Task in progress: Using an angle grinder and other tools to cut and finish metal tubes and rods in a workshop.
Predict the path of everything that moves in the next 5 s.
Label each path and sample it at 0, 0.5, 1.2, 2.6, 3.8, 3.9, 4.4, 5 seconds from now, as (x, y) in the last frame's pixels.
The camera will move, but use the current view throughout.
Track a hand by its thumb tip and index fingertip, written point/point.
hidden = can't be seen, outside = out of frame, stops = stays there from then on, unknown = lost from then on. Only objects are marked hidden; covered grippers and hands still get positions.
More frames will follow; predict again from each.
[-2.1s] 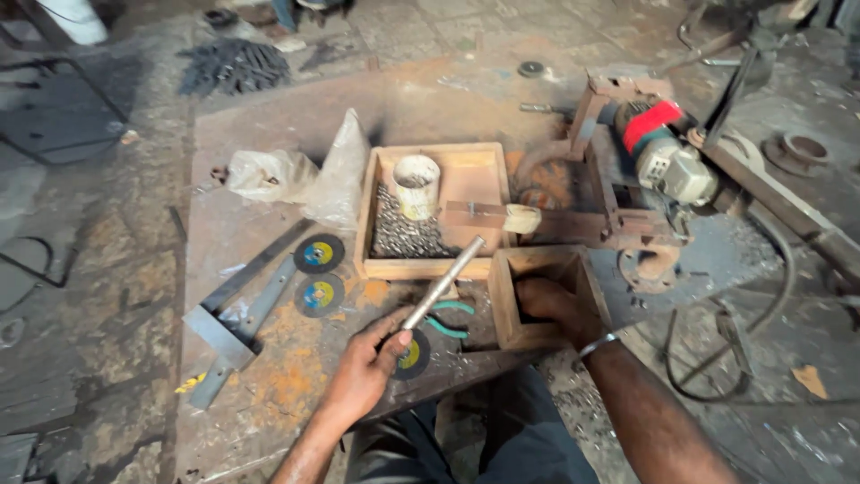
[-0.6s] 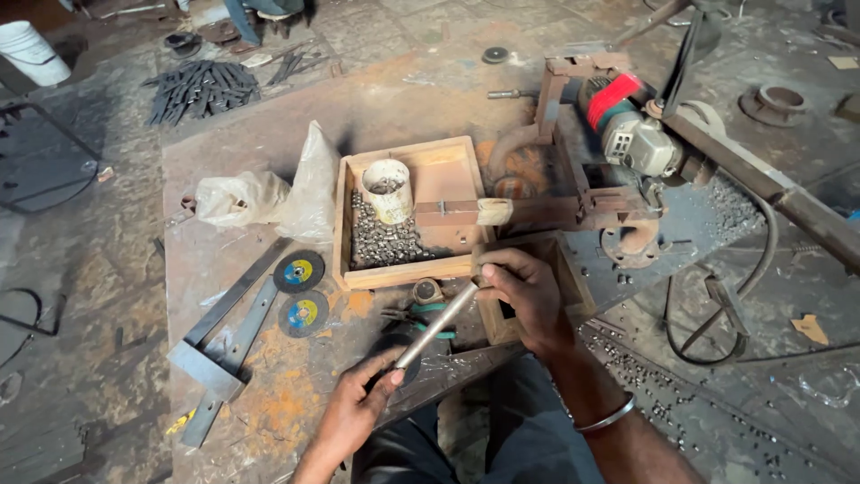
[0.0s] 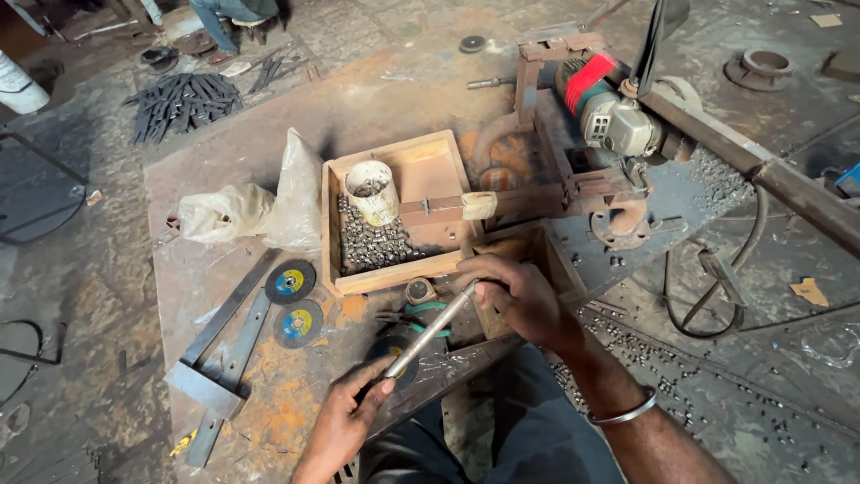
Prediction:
long steel tube: (418, 346) (418, 339) (508, 227) (536, 186) (458, 201) (459, 200) (452, 200) (527, 183)
angle grinder with red band and lever handle: (607, 112) (607, 112) (607, 112) (597, 119) (586, 117) stops
left hand: (392, 381)/(393, 358) (395, 373)/(396, 349) (480, 241)/(478, 223) (542, 186)/(531, 187) (541, 189)/(512, 198) (541, 186)/(518, 194) stops
right hand: (482, 288)/(462, 269) (482, 285)/(482, 295) (672, 215)/(693, 213) (695, 239)/(730, 214) (700, 249)/(739, 227) (699, 249)/(740, 226) (690, 256)/(728, 233) (685, 258)/(724, 231)

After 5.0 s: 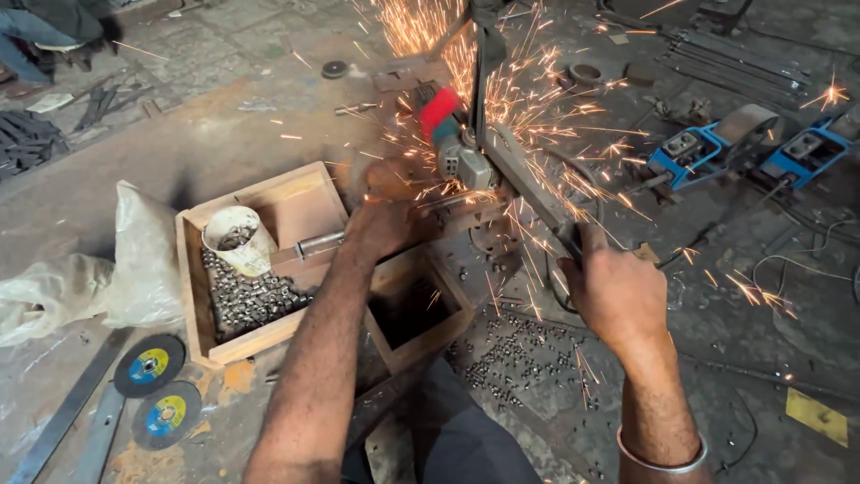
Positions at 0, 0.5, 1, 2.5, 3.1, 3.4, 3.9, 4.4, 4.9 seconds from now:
long steel tube: (414, 211) (342, 239) (343, 237) (373, 236) (161, 462) outside outside outside outside
green-handled pliers: (304, 378) (304, 378) (304, 378) (304, 378) (304, 378) (308, 370) (311, 344) (305, 375) (307, 378)
left hand: (426, 212)/(411, 217) (423, 215)/(406, 218) (429, 213)/(415, 213) (373, 245)/(365, 234) (158, 479)/(140, 468) outside outside outside outside
right hand: (561, 263)/(586, 233) (561, 262)/(585, 235) (562, 263)/(586, 231) (436, 316)/(439, 310) (319, 383)/(308, 369) (330, 377)/(322, 364) (319, 360)/(307, 358) (335, 406)/(291, 386) (339, 404)/(306, 387)

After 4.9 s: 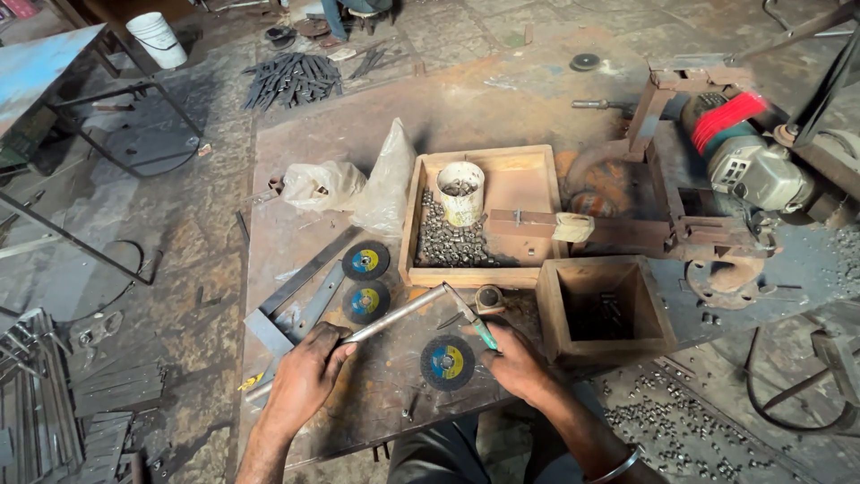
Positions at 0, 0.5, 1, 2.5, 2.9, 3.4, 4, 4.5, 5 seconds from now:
long steel tube: (356, 337) (354, 337) (316, 348) (677, 288) (688, 333) (472, 301) (466, 324) (456, 331) (461, 336)
green-handled pliers: (473, 319) (468, 320) (478, 299) (451, 320) (450, 321) (469, 322) (482, 331) stops
left hand: (354, 348)/(340, 343) (353, 348)/(344, 341) (317, 357)/(308, 348) (687, 291)/(686, 296) (676, 344)/(685, 346) (457, 342)/(459, 303) (444, 348)/(445, 321) (437, 356)/(439, 330) (438, 362)/(442, 339)
right hand: (487, 355)/(468, 326) (476, 349)/(459, 338) (476, 325)/(463, 317) (515, 341)/(526, 323) (502, 338)/(514, 325) (461, 342)/(479, 320) (562, 321)/(543, 307) (557, 310)/(542, 303) (590, 274)/(577, 265)

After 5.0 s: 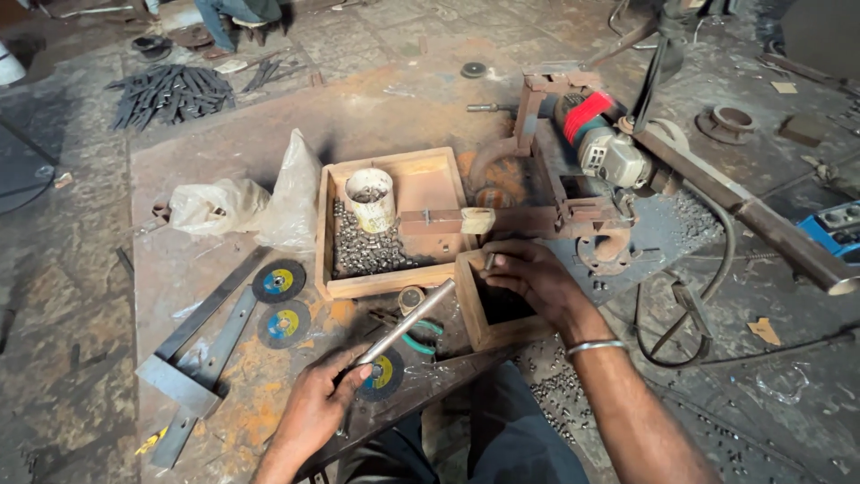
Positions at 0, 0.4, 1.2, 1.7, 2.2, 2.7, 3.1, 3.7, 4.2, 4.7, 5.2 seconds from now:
long steel tube: (387, 340) (406, 333) (415, 337) (415, 336) (479, 240) (512, 207) (517, 207) (534, 208) (532, 208) (528, 205) (518, 206)
angle grinder with red band and lever handle: (605, 145) (605, 145) (605, 145) (605, 145) (605, 145) (592, 149) (591, 149) (587, 153) (581, 157) stops
small metal insert: (490, 262) (477, 272) (488, 283) hidden hidden hidden hidden hidden hidden hidden hidden
left hand: (367, 371)/(369, 347) (384, 364)/(384, 340) (387, 369)/(388, 346) (392, 364)/(393, 337) (470, 248)/(473, 233) (512, 210)/(508, 204) (516, 212)/(513, 206) (538, 207)/(524, 210) (538, 208)/(517, 214) (529, 210)/(504, 212) (515, 210)/(504, 213)
right hand: (498, 260)/(487, 253) (489, 270)/(477, 260) (492, 287)/(483, 283) (494, 279)/(496, 293) (734, 228)/(792, 200) (764, 209)/(844, 164) (733, 206)/(811, 157) (703, 253)/(735, 206) (683, 272)/(715, 228) (675, 281)/(706, 239) (676, 284)/(707, 255)

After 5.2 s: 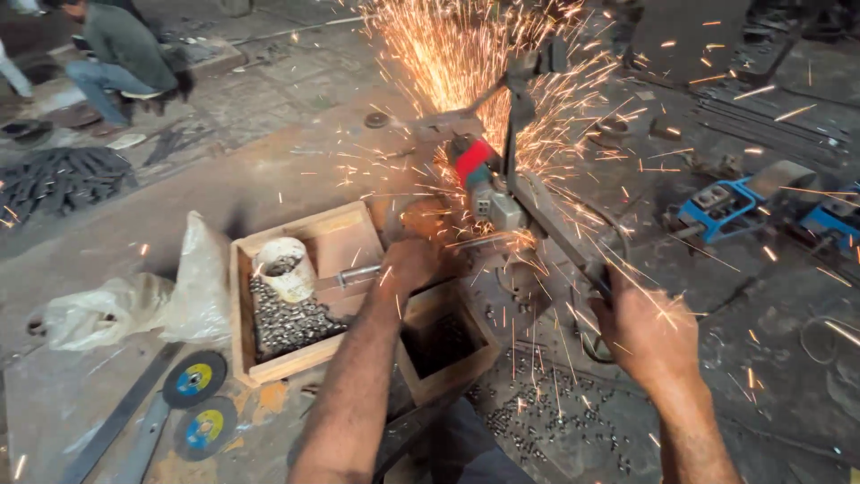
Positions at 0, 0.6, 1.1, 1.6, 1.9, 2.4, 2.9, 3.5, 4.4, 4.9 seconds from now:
long steel tube: (443, 249) (446, 249) (446, 247) (445, 249) (445, 250) (448, 252) (449, 251) (441, 256) (232, 423) outside
left hand: (441, 253)/(432, 257) (459, 253)/(443, 259) (455, 248)/(440, 252) (446, 252)/(438, 250) (454, 251)/(442, 252) (461, 251)/(442, 253) (461, 249)/(451, 250) (449, 262)/(441, 248) (238, 432)/(222, 424) outside
right hand: (594, 304)/(613, 271) (592, 305)/(616, 277) (591, 308)/(614, 279) (591, 310)/(613, 277) (589, 309)/(612, 278) (590, 308)/(613, 281) (589, 314)/(612, 289) (621, 212)/(647, 202) (376, 447)/(377, 425) (349, 408)/(352, 390)

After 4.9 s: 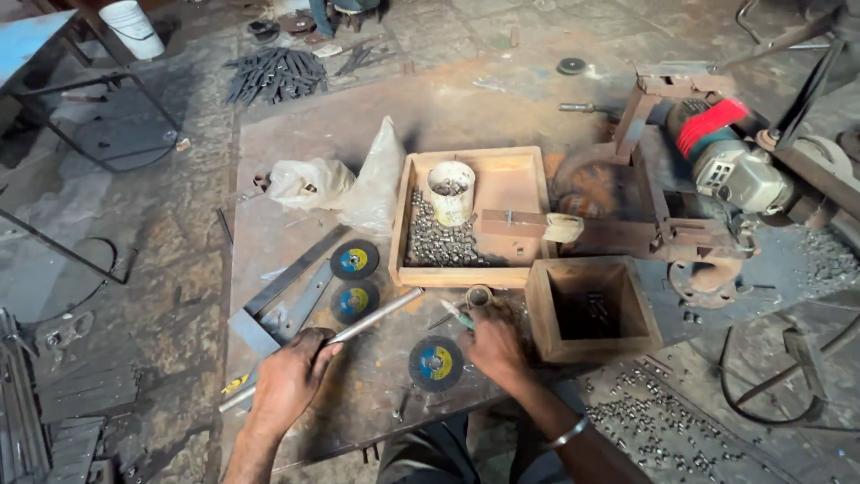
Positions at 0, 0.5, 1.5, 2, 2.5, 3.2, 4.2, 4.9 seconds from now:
long steel tube: (333, 340) (347, 328) (352, 332) (333, 347) (339, 354) (438, 316) (623, 336) (440, 323)
green-handled pliers: (464, 319) (470, 319) (469, 320) (480, 295) (472, 290) (478, 328) stops
left hand: (338, 347)/(328, 336) (357, 336)/(345, 326) (361, 338)/(345, 334) (340, 351)/(331, 342) (347, 358)/(336, 348) (441, 326)/(426, 313) (645, 333)/(649, 330) (426, 344)/(425, 321)
right hand: (467, 328)/(473, 315) (473, 355)/(455, 327) (472, 351)/(458, 332) (473, 317)/(461, 306) (459, 307)/(451, 296) (489, 372)/(493, 342) outside/(600, 456) (545, 316)/(537, 299)

